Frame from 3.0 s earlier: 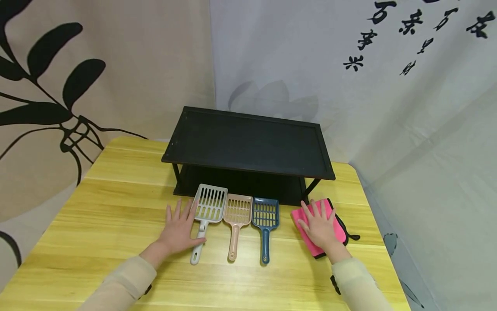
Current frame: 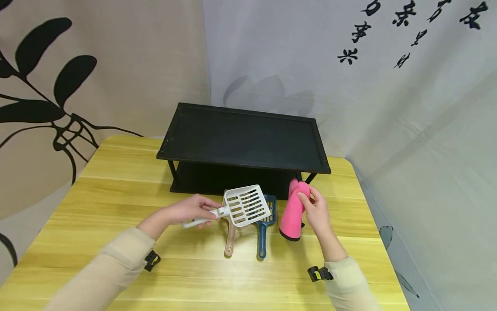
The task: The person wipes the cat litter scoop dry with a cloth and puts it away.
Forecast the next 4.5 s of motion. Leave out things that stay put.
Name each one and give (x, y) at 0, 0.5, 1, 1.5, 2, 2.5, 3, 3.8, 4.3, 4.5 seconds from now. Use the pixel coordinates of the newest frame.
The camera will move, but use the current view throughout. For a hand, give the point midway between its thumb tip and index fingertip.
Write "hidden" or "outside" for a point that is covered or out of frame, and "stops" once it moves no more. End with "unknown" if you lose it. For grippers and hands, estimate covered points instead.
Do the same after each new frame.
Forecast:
white litter scoop: (239, 207) (253, 211) (248, 210) (248, 208) (245, 206) (249, 213) (244, 212) (246, 210) (234, 197) (238, 197)
pink cloth with black trim: (294, 211) (282, 209) (274, 208) (275, 205) (290, 210) (269, 207) (270, 206) (280, 210) (276, 210) (259, 213)
left hand: (215, 212) (233, 214) (232, 210) (231, 208) (219, 208) (230, 212) (233, 211) (220, 213) (211, 207) (216, 207)
right hand: (294, 189) (271, 192) (250, 214) (259, 211) (286, 195) (250, 195) (248, 200) (281, 193) (279, 193) (260, 197)

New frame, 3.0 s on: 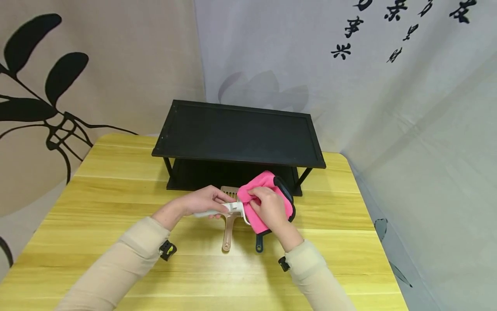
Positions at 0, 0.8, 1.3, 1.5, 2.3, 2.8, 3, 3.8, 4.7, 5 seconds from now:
white litter scoop: (241, 208) (242, 205) (230, 194) (234, 193) (239, 194) (232, 195) (233, 203) (239, 220) (244, 225) (241, 213)
pink cloth with black trim: (266, 201) (276, 205) (272, 206) (256, 208) (268, 203) (279, 198) (279, 199) (272, 215) (265, 215) (275, 214)
left hand: (229, 207) (217, 209) (207, 203) (212, 203) (216, 203) (207, 201) (206, 206) (212, 216) (212, 218) (208, 210)
right hand: (244, 195) (277, 188) (275, 189) (256, 193) (272, 186) (286, 184) (285, 183) (256, 200) (253, 203) (266, 196)

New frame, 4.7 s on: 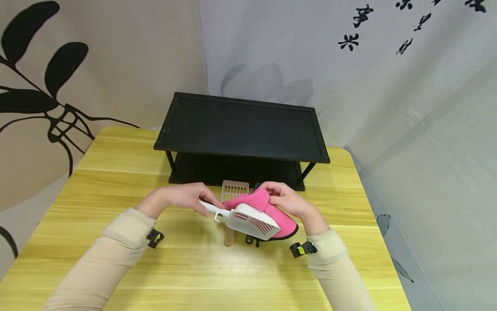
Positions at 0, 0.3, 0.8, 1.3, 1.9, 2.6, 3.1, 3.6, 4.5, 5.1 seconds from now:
white litter scoop: (245, 220) (243, 209) (234, 184) (228, 165) (213, 139) (199, 130) (198, 130) (198, 121) (199, 114) (199, 114)
pink cloth with black trim: (267, 211) (277, 209) (297, 206) (309, 205) (310, 207) (309, 208) (307, 209) stops
left hand: (213, 214) (209, 205) (201, 189) (194, 174) (186, 155) (179, 150) (185, 171) (188, 164) (195, 157) (204, 183)
right hand: (255, 198) (269, 191) (298, 186) (315, 186) (315, 187) (313, 189) (313, 190) stops

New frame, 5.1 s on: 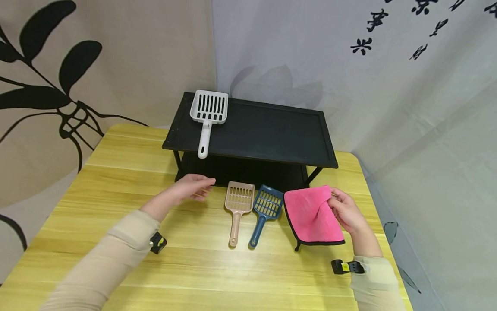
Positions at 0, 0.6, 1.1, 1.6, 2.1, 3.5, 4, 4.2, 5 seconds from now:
pale pink litter scoop: (238, 204) (238, 204) (237, 205) (230, 208) (239, 202) (254, 198) stops
pink cloth with black trim: (312, 215) (313, 216) (313, 216) (312, 214) (307, 211) (280, 214) (284, 209) (283, 204) (273, 211)
left hand: (210, 184) (223, 215) (231, 220) (212, 216) (216, 209) (234, 200) (230, 200) (229, 201) (238, 202)
right hand: (319, 198) (319, 197) (319, 196) (319, 193) (314, 191) (270, 191) (284, 187) (281, 183) (255, 195)

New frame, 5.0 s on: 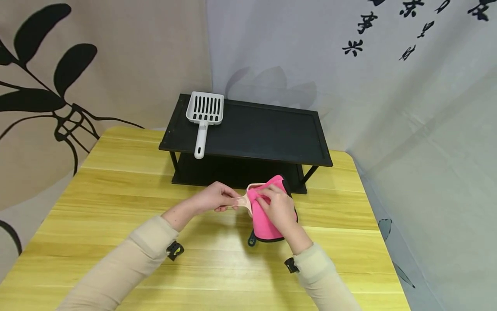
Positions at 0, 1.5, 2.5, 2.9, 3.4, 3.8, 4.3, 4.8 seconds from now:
pale pink litter scoop: (249, 200) (252, 204) (238, 189) (239, 195) (240, 193) (238, 195) (243, 212) (243, 213)
pink cloth with black trim: (269, 209) (275, 206) (274, 206) (259, 214) (266, 208) (273, 202) stops
left hand: (235, 202) (234, 205) (217, 195) (220, 200) (219, 198) (214, 197) (222, 206) (219, 208)
right hand: (251, 194) (253, 188) (272, 181) (247, 192) (265, 184) (278, 179) (254, 187) (263, 186)

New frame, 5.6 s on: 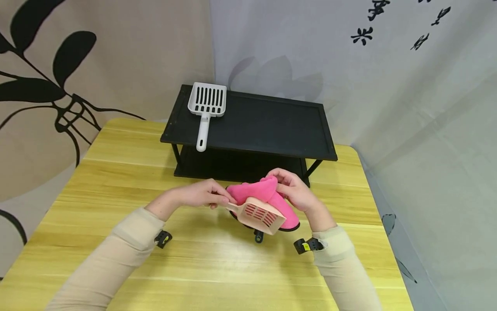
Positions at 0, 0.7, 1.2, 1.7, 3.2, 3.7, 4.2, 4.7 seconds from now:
pale pink litter scoop: (255, 214) (251, 200) (251, 187) (258, 159) (247, 133) (248, 132) (246, 124) (247, 121)
pink cloth with black trim: (266, 200) (286, 202) (310, 202) (317, 204) (315, 211) stops
left hand: (228, 205) (222, 194) (223, 184) (230, 164) (230, 152) (229, 159) (239, 155) (240, 157)
right hand: (264, 183) (287, 178) (321, 177) (332, 180) (327, 187) stops

